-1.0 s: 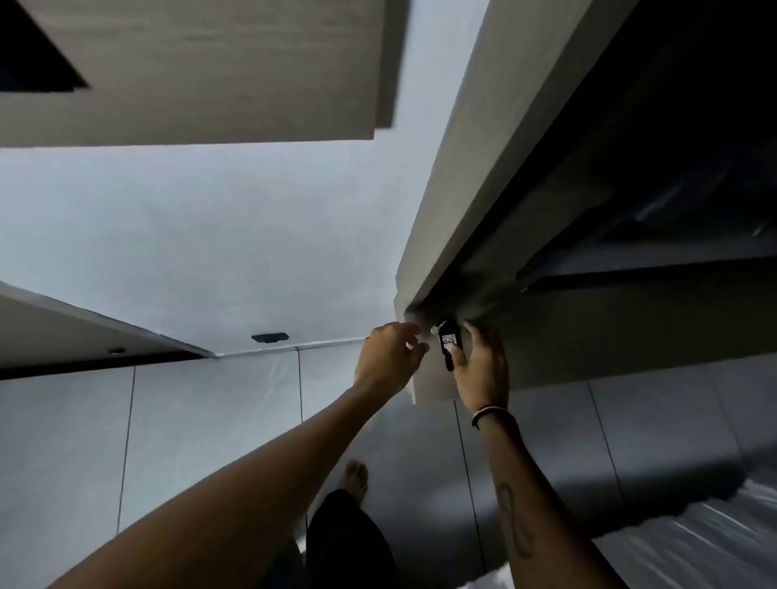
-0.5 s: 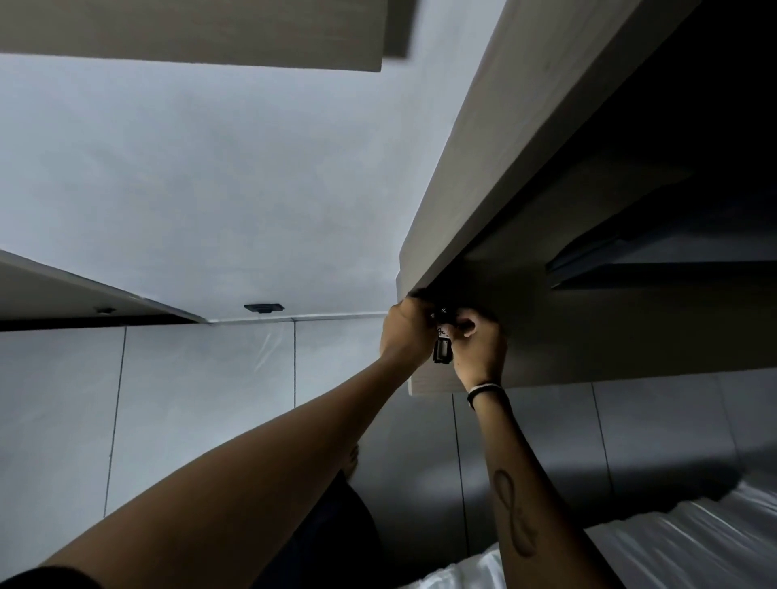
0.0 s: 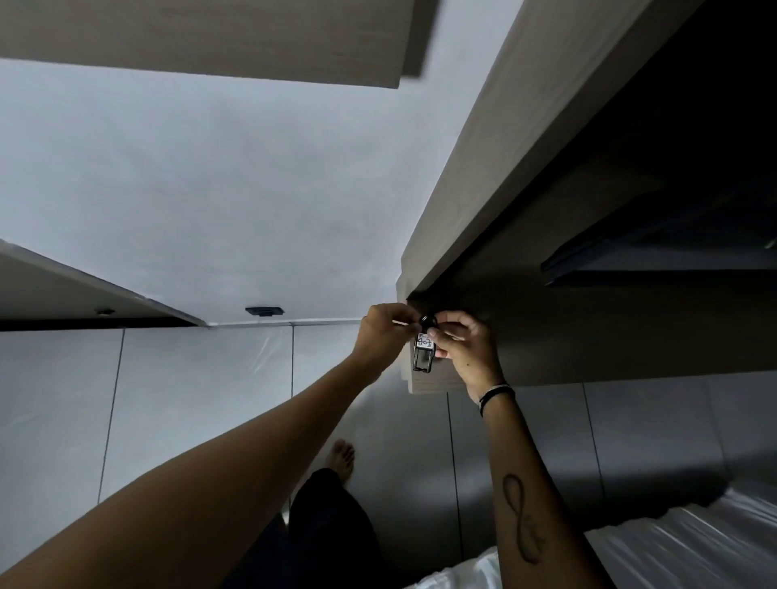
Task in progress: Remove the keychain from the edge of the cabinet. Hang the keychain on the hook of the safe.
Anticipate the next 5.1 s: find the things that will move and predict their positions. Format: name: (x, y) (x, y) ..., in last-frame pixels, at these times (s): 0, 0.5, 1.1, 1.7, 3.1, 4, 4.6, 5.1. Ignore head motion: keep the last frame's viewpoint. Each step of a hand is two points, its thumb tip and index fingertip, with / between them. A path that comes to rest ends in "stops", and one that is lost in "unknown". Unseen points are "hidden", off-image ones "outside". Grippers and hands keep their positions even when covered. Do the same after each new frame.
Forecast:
black keychain with QR code tag: (425, 344) (275, 318) outside hidden hidden hidden hidden hidden
left hand: (415, 329)/(420, 328) (266, 301)/(269, 297) outside unknown
right hand: (430, 333)/(432, 322) (287, 308)/(291, 290) outside unknown

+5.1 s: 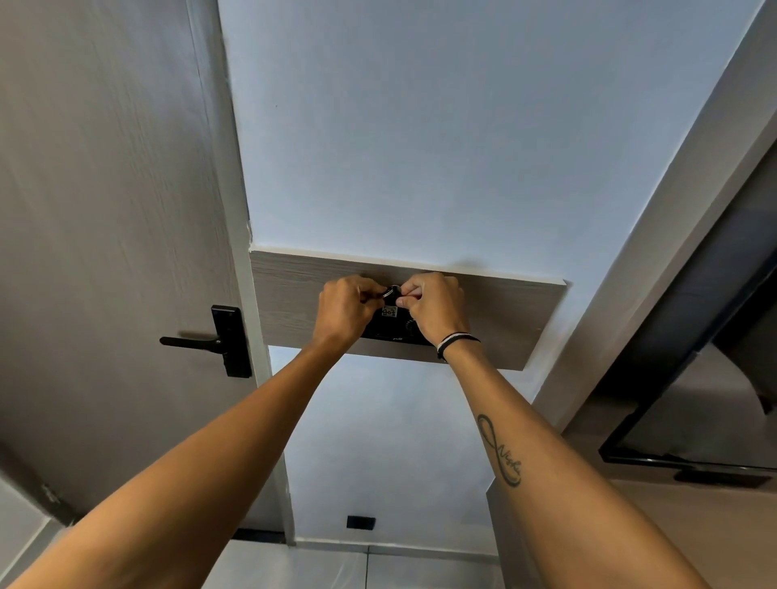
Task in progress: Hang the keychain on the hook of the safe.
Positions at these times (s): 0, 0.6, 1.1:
left hand: (379, 299)/(381, 290) (372, 310)/(374, 298) (356, 295)/(345, 247)
right hand: (399, 303)/(400, 296) (404, 310)/(406, 306) (448, 301)/(469, 274)

